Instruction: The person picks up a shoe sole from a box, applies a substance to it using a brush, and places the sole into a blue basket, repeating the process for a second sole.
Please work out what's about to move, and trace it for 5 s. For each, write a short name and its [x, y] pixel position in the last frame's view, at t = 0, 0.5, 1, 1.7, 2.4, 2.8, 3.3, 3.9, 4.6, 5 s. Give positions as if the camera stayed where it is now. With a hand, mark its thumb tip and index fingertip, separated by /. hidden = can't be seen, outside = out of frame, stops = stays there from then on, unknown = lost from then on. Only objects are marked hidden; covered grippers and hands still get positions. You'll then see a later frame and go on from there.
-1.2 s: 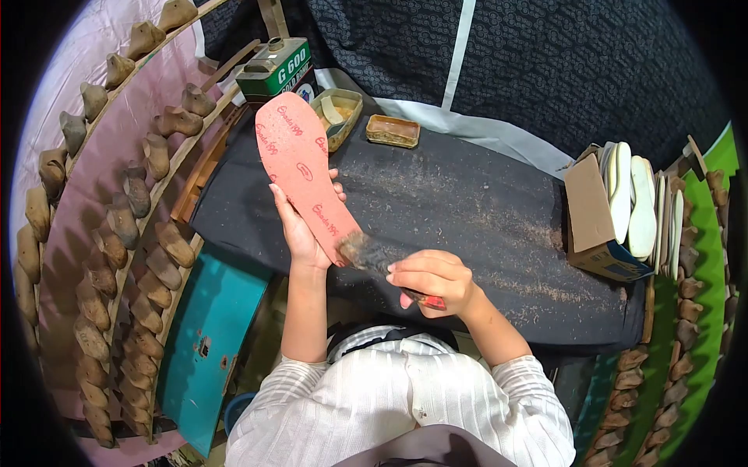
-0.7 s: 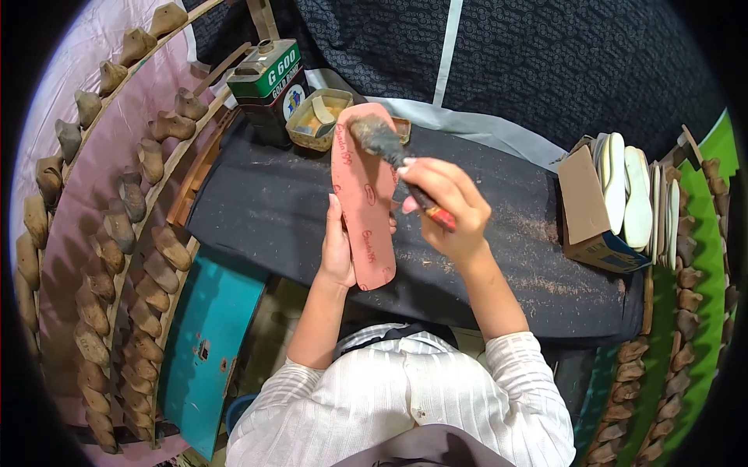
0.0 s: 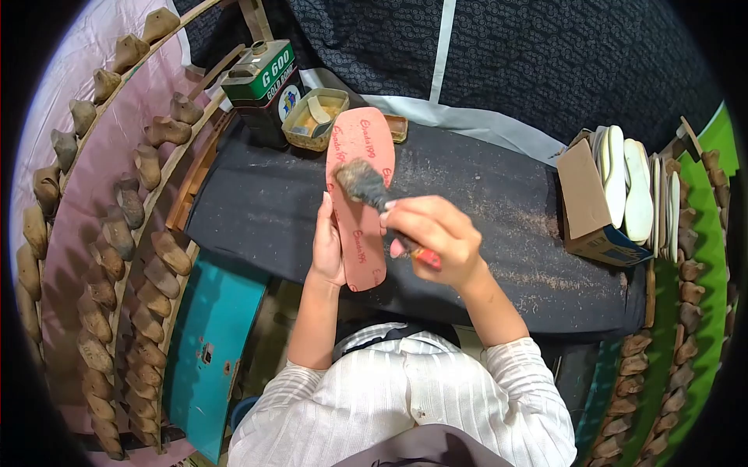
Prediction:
pink shoe sole with red lettering: [360, 201] [349, 200] [329, 184] [351, 193] [323, 205] [318, 202] [329, 195] [343, 253] [364, 443] outside
red-handled brush: [388, 214] [393, 221] [392, 284] [404, 232] [397, 123] [389, 128] stops
left hand: [318, 193]/[366, 189] [311, 196]/[359, 186] [293, 187]/[342, 171] [308, 192]/[360, 181] [288, 205]/[334, 193] [283, 203]/[328, 191] [291, 197]/[339, 185] [307, 269]/[328, 252] [369, 463]/[357, 445] outside
right hand: [390, 241]/[391, 221] [394, 245]/[395, 225] [403, 299]/[397, 285] [415, 241]/[414, 224] [400, 123]/[403, 116] [392, 130]/[394, 121] [409, 138]/[417, 122] [365, 268]/[356, 251] [379, 441]/[366, 433] outside

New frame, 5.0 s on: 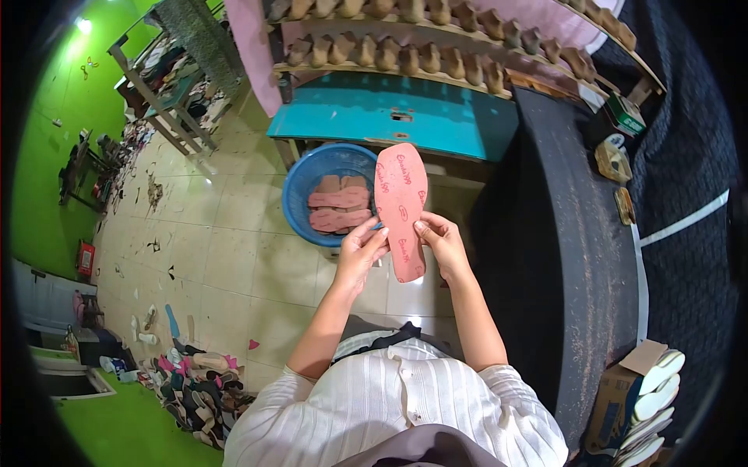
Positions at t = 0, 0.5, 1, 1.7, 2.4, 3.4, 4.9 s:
pink shoe sole with red lettering: [402, 212] [293, 178] [329, 149] [328, 161] [331, 177] [339, 180] [339, 180]
left hand: [384, 230]/[386, 217] [275, 174]/[284, 169] [294, 160]/[294, 156] [317, 153]/[316, 153] [321, 187]/[308, 171] [317, 195]/[320, 177] [558, 358]/[559, 355]
right hand: [414, 223]/[410, 213] [324, 150]/[324, 151] [362, 142]/[364, 142] [338, 165]/[338, 158] [345, 188]/[341, 172] [349, 181]/[351, 167] [562, 411]/[565, 416]

